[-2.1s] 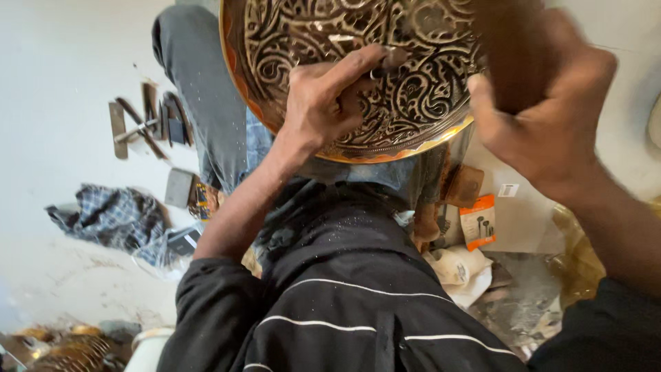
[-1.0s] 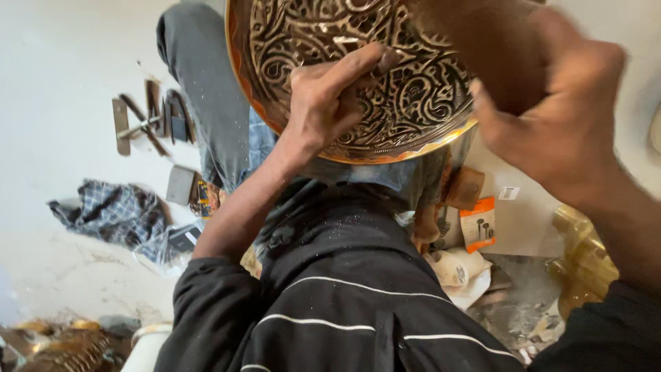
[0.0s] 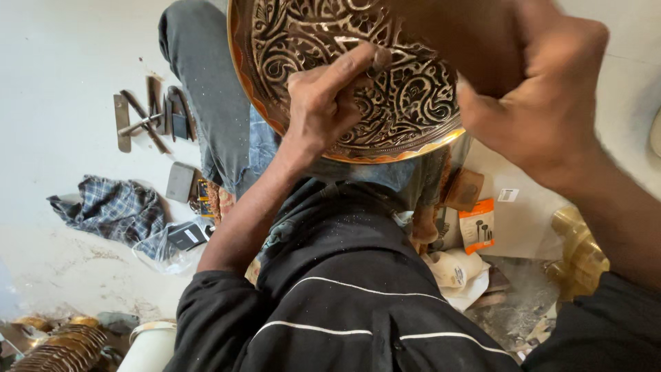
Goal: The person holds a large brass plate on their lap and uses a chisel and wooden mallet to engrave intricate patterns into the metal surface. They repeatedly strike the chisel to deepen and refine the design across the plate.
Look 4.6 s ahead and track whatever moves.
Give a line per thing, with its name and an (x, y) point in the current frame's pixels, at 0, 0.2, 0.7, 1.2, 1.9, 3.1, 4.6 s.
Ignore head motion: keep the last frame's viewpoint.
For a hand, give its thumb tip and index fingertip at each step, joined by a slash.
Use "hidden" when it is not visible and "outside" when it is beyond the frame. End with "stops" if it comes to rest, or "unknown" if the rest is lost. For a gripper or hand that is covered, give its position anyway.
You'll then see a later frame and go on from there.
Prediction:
wooden mallet stick: (460, 36) (363, 33) (384, 34) (385, 38) (336, 52) (356, 30) (325, 68)
small metal chisel: (378, 60) (374, 62) (363, 68) (357, 68) hidden (340, 68) hidden
left hand: (347, 90)/(367, 52) (344, 90)/(364, 53) (339, 87)/(362, 55) (347, 99)/(355, 58) (340, 94)/(347, 52) (340, 101)/(326, 53) (344, 108)/(336, 110)
right hand: (459, 88)/(489, 48) (467, 91)/(494, 48) (471, 102)/(492, 58) (473, 108)/(493, 63) (457, 91)/(469, 51) (428, 90)/(448, 45) (448, 94)/(464, 53)

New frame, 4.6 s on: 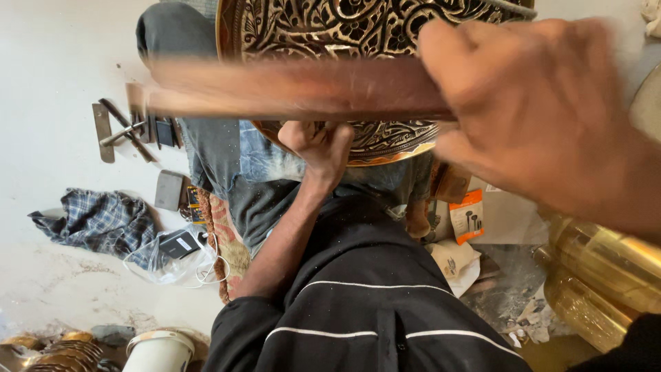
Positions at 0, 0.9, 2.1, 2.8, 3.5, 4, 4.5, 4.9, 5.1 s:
wooden mallet stick: (320, 89) (344, 91) (250, 112) (307, 110) (309, 103) (301, 106) (321, 110) (380, 99) (396, 100)
left hand: (336, 116)/(328, 118) (330, 117)/(324, 98) (331, 114)/(328, 112) (329, 114)/(324, 111) (327, 112)/(328, 108) (334, 120)/(334, 110) (333, 120)/(331, 129) (334, 119)/(328, 115) (333, 118)/(329, 110)
right hand: (444, 111)/(461, 75) (461, 90)/(468, 75) (405, 106)/(411, 79) (420, 128)/(421, 94) (423, 135)/(441, 88) (461, 119)/(454, 104) (450, 127)/(460, 98) (499, 156)/(512, 101) (508, 149)/(520, 96)

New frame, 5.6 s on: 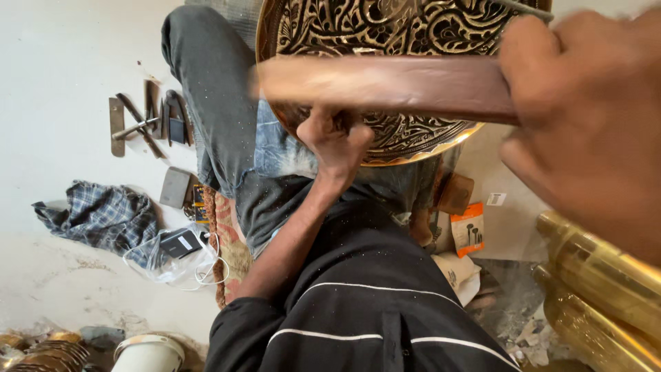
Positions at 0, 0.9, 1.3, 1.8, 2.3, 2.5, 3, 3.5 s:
wooden mallet stick: (408, 85) (377, 92) (385, 89) (392, 88) (375, 102) (355, 107) (516, 69) (471, 88)
small metal chisel: hidden hidden hidden hidden hidden hidden (360, 82) (412, 87)
engraved brass plate: (398, 37) (398, 37) (398, 37) (398, 37) (398, 37) (398, 37) (398, 36) (415, 43)
left hand: (360, 110)/(354, 105) (351, 116)/(351, 110) (356, 111)/(359, 109) (348, 117)/(346, 109) (351, 115)/(355, 123) (357, 116)/(357, 112) (367, 98)/(373, 51) (383, 110)/(414, 69)
right hand: (510, 130)/(535, 82) (523, 131)/(539, 93) (506, 134)/(524, 90) (511, 132)/(529, 83) (515, 135)/(535, 93) (494, 147)/(510, 94) (440, 149)/(452, 104) (485, 150)/(518, 115)

